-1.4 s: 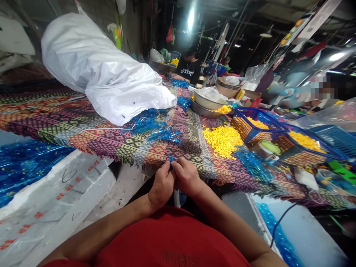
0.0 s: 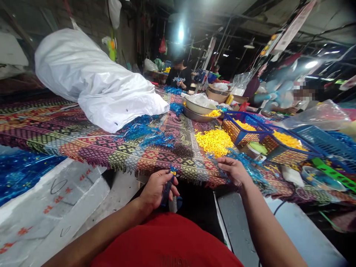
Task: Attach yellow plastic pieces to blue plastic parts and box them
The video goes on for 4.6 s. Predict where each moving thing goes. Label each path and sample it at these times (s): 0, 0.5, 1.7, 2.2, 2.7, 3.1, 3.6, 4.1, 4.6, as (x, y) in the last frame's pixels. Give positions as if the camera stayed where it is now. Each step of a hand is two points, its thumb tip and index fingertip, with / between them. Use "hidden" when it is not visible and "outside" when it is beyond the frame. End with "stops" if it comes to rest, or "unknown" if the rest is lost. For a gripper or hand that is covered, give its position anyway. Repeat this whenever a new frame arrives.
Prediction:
translucent blue plastic shell half: (168, 186) (168, 185) (171, 179) (171, 178) (168, 185) (167, 186) (169, 184) (172, 182) (167, 177)
translucent blue plastic shell half: (221, 169) (211, 162) (172, 179) (173, 178) (174, 162) (176, 165) stops
left hand: (173, 174)/(174, 178) (173, 174)/(175, 177) (177, 178)/(179, 165) (177, 177)/(180, 166) (173, 171)/(173, 175) (172, 171)/(174, 179) (172, 172)/(174, 179) (174, 175)/(175, 182) (170, 170)/(171, 178)
right hand: (218, 164)/(217, 161) (212, 163)/(212, 162) (182, 174)/(180, 169) (183, 171)/(183, 167) (181, 165)/(181, 165) (203, 161)/(202, 161) (191, 168)/(190, 171) (181, 174)/(180, 178) (195, 162)/(196, 166)

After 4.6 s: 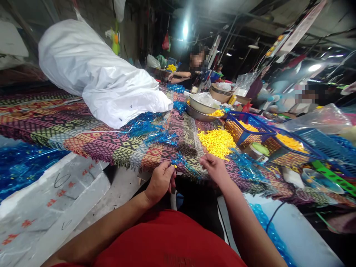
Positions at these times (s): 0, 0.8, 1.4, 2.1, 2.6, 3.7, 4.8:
translucent blue plastic shell half: (172, 174) (170, 175) (177, 171) (178, 177) (173, 177) (177, 171) (185, 171)
translucent blue plastic shell half: (182, 162) (180, 158) (182, 176) (181, 175) (175, 178) (179, 174) (208, 183)
left hand: (176, 168)/(177, 175) (174, 171)/(176, 167) (181, 172)/(182, 160) (183, 175)/(186, 176) (178, 167)/(180, 159) (178, 168)/(179, 167) (187, 181)/(186, 173)
right hand: (200, 161)/(200, 165) (184, 160)/(182, 155) (186, 166)/(185, 157) (182, 168)/(183, 173) (179, 167)/(180, 171) (175, 169)/(175, 171) (181, 192)/(184, 154)

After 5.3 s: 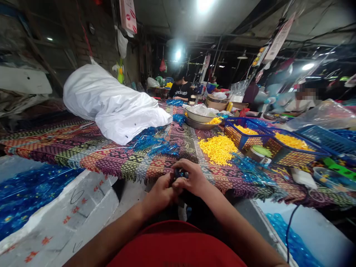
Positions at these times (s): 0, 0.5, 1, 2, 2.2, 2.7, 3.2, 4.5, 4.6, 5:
translucent blue plastic shell half: (178, 176) (182, 179) (182, 182) (190, 183) (187, 180) (173, 174) hidden hidden hidden hidden
translucent blue plastic shell half: (181, 175) (185, 178) (184, 181) (192, 183) (188, 180) (175, 173) hidden hidden hidden hidden
translucent blue plastic shell half: hidden hidden hidden hidden hidden hidden hidden (166, 164) (166, 165) (168, 173)
left hand: (183, 189)/(181, 191) (180, 188)/(182, 185) (177, 189)/(180, 184) (191, 189)/(190, 190) (188, 188)/(187, 187) (168, 184)/(169, 185) (84, 157)/(88, 159) (165, 165)/(164, 166) (164, 167)/(164, 167) (171, 168)/(173, 167)
right hand: (174, 184)/(173, 169) (185, 183)/(179, 172) (186, 182)/(183, 177) (191, 187)/(187, 180) (190, 182)/(187, 178) (188, 173)/(186, 165) (198, 165)/(197, 161) (212, 164)/(213, 166) (212, 165)/(213, 166) (190, 166)/(189, 167)

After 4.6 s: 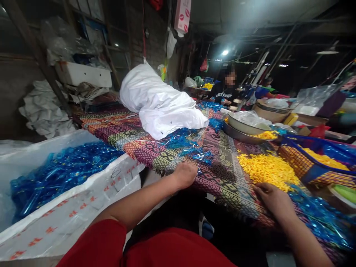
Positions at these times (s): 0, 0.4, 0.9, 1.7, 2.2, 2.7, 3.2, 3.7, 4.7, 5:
translucent blue plastic shell half: (197, 171) (200, 182) (206, 197) (205, 195) (202, 194) (202, 194) (206, 194) (208, 184) (211, 186) (212, 186)
small yellow plastic piece: hidden (227, 181) (209, 185) (209, 183) (207, 182) (206, 182) (209, 183) (209, 184) (211, 189) (212, 191)
left hand: (196, 172)/(195, 172) (206, 177)/(208, 176) (213, 195)/(215, 190) (210, 186)/(210, 190) (209, 185)/(208, 189) (207, 184)/(207, 188) (210, 186)/(211, 189) (208, 185)/(210, 189) (210, 189)/(211, 192) (211, 190)/(214, 195)
right hand: (255, 188)/(256, 189) (231, 183)/(229, 183) (216, 188)/(209, 187) (230, 179)/(227, 181) (226, 178)/(223, 179) (225, 181)/(224, 184) (223, 185)/(222, 182) (217, 188)/(217, 189) (220, 191)/(215, 190) (222, 194)/(215, 189)

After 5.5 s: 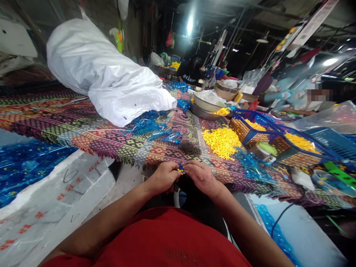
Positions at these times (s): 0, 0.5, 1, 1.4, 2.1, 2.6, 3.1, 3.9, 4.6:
translucent blue plastic shell half: (180, 168) (181, 168) (181, 174) (180, 174) (180, 175) (183, 172) (183, 166) (184, 174) (184, 167)
small yellow plastic piece: (181, 172) (182, 171) (185, 168) (183, 167) (183, 165) (184, 166) stops
left hand: (182, 174)/(181, 177) (182, 175)/(183, 174) (185, 171)/(187, 169) (184, 170)/(186, 169) (183, 169)/(185, 171) (184, 170)/(187, 169) (182, 170)/(184, 173) (186, 169)/(189, 169) (185, 171)/(187, 173)
right hand: (188, 170)/(183, 170) (189, 171)/(183, 171) (192, 166)/(187, 166) (190, 165)/(185, 164) (210, 160)/(211, 163) (192, 167)/(191, 169) (186, 167)/(189, 172) (192, 168)/(188, 170) (191, 170)/(187, 169)

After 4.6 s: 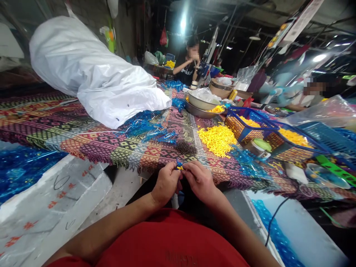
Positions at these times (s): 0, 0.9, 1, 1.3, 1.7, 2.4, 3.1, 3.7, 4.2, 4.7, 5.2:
translucent blue plastic shell half: (179, 168) (169, 165) (168, 165) (172, 165) (172, 182) (172, 180) (171, 176) (175, 175) (176, 175) (172, 182) (173, 182)
translucent blue plastic shell half: hidden hidden hidden hidden (240, 157) (196, 163) (192, 164) (182, 176) (182, 177) (179, 160) (180, 162)
left hand: (179, 172)/(182, 174) (174, 169)/(174, 174) (173, 169)/(173, 174) (176, 168)/(178, 173) (177, 170)/(178, 173) (175, 169)/(177, 170) (175, 171)/(176, 164) (181, 174)/(181, 162) (183, 176)/(184, 164) (177, 168)/(178, 171) (177, 169)/(178, 176)
right hand: (186, 171)/(181, 170) (170, 171)/(170, 174) (169, 171)/(169, 173) (175, 172)/(172, 170) (243, 156)/(244, 155) (205, 165)/(201, 163) (190, 163)/(188, 156) (184, 170)/(185, 162) (184, 169)/(184, 162) (184, 162)/(182, 160) (207, 159)/(208, 163)

